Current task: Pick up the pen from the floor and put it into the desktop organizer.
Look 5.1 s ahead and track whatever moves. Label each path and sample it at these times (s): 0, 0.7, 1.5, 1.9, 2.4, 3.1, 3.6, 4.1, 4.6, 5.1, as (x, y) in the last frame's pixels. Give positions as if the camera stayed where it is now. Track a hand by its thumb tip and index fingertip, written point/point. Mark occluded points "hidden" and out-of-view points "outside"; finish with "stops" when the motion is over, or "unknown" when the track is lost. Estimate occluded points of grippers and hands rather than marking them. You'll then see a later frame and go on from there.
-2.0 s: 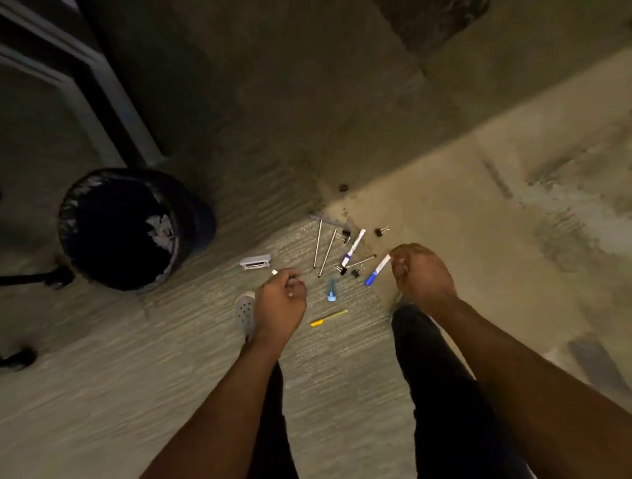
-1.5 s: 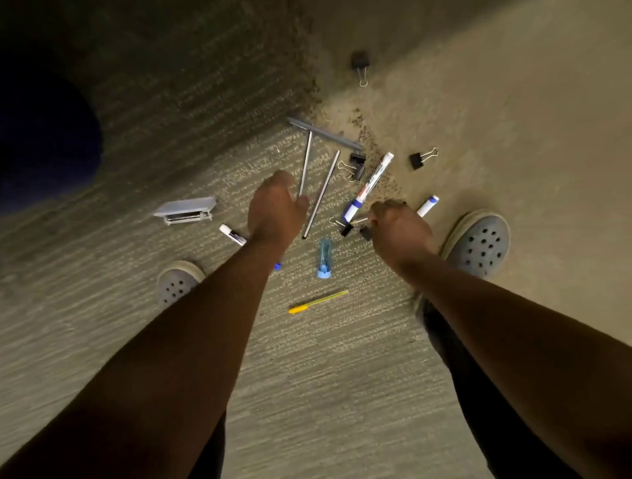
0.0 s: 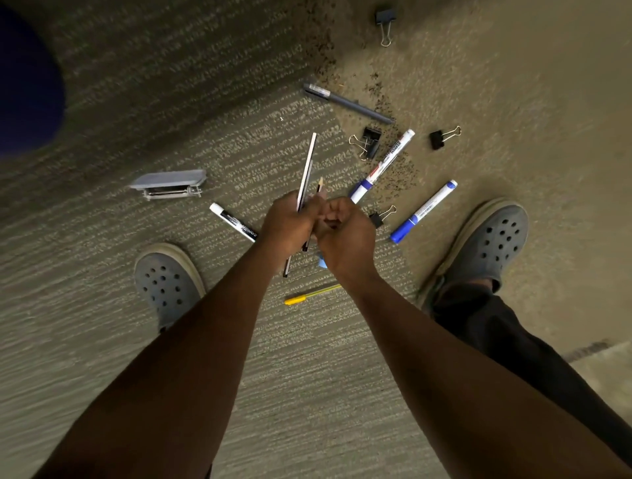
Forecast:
bunch of striped pencils: (304, 193) (245, 185) (212, 200) hidden hidden hidden hidden hidden hidden hidden
yellow pen: (313, 293) (313, 295) (332, 96) (347, 91) hidden hidden hidden hidden hidden hidden
dark grey pen: (349, 103) (349, 103) (336, 109) (306, 124) hidden hidden hidden hidden hidden hidden
left hand: (322, 189)/(318, 210) (258, 188)/(258, 209) (226, 169)/(247, 187) unknown
right hand: (316, 218)/(318, 212) (338, 296)/(336, 291) (351, 98)/(352, 84) (378, 208)/(330, 216) unknown

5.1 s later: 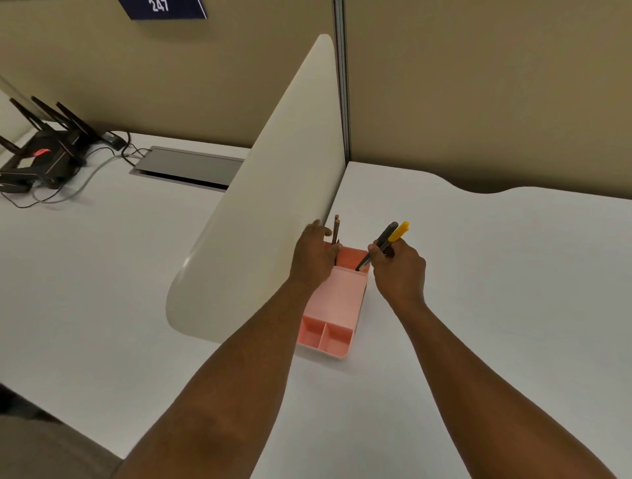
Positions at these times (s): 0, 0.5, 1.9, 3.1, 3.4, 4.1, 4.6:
bunch of striped pencils: (336, 235) (341, 248) (356, 252) (366, 254) stops
yellow pen: (393, 238) (313, 264) (283, 330) hidden hidden (297, 300) (327, 293)
dark grey pen: (377, 245) (300, 275) (275, 327) hidden hidden (309, 301) (325, 313)
left hand: (338, 245)/(329, 233) (273, 296)/(276, 282) (264, 365)/(256, 349) (303, 298)/(296, 288) (306, 286)/(298, 282) (311, 303)/(309, 294) (301, 283)/(293, 278)
right hand: (372, 244)/(381, 247) (294, 275)/(297, 275) (374, 239)/(371, 238) (366, 246)/(384, 234) (372, 261)/(387, 247) (296, 322)/(301, 296) (310, 302)/(320, 304)

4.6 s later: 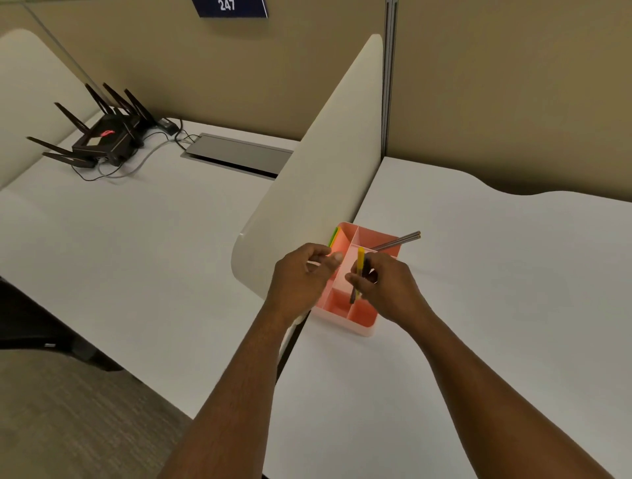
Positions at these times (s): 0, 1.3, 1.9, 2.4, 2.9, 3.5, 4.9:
yellow pen: (360, 267) (357, 317) stops
dark grey pen: (357, 283) (375, 308) stops
left hand: (340, 252)/(332, 250) (315, 411)/(315, 380) outside outside outside outside outside
right hand: (345, 273)/(353, 276) (354, 418)/(378, 398) outside outside outside outside outside

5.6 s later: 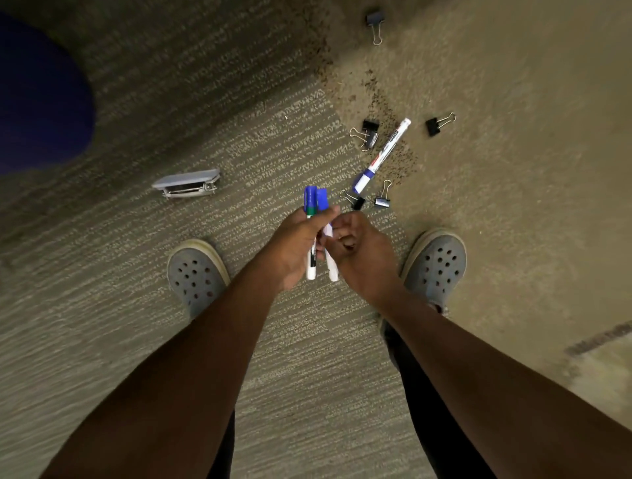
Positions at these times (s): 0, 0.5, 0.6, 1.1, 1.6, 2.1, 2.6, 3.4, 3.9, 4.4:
blue-capped marker with green band: (311, 230) (273, 224) (267, 226) hidden hidden hidden hidden hidden hidden hidden
white marker with blue cap: (328, 234) (283, 231) (277, 238) hidden hidden hidden hidden hidden hidden hidden
white marker with blue-and-white cap: (382, 156) (382, 157) (389, 160) (231, 318) hidden hidden hidden hidden hidden hidden
left hand: (337, 213)/(337, 217) (300, 203)/(296, 210) (294, 206)/(290, 212) unknown
right hand: (324, 237)/(331, 226) (388, 182)/(376, 162) (388, 178)/(379, 160) (247, 363)/(230, 268) unknown

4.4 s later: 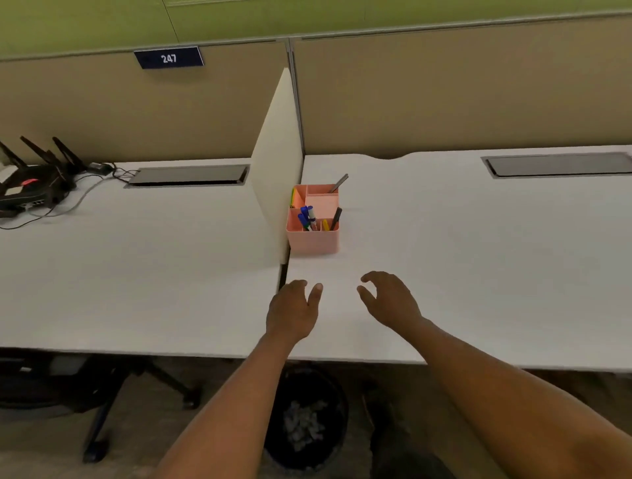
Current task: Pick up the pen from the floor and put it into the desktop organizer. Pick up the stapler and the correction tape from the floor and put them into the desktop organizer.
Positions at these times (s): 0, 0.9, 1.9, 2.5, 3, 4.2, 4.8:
light grey stapler: outside outside outside outside outside (355, 303) (342, 185)
blue correction tape: outside outside outside outside outside (303, 290) (296, 214)
left hand: (318, 284)/(305, 282) outside outside outside outside (309, 301)/(306, 307) (301, 224)/(292, 230)
right hand: (360, 288)/(363, 279) outside outside outside outside (363, 298)/(368, 274) (346, 183)/(345, 181)

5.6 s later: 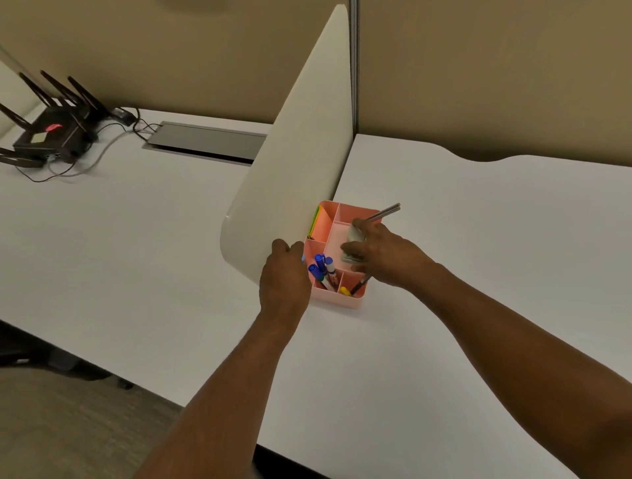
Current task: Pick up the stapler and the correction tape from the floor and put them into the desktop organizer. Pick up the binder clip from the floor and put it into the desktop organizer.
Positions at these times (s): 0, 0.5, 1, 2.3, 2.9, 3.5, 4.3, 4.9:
light grey stapler: (355, 245) (354, 248) (357, 250) (339, 299) (339, 299) hidden hidden hidden
left hand: (304, 264)/(296, 242) (305, 251)/(297, 234) (308, 268)/(305, 258) outside outside outside outside outside
right hand: (353, 262)/(343, 245) (348, 265)/(346, 231) (359, 264)/(366, 236) outside outside outside outside outside

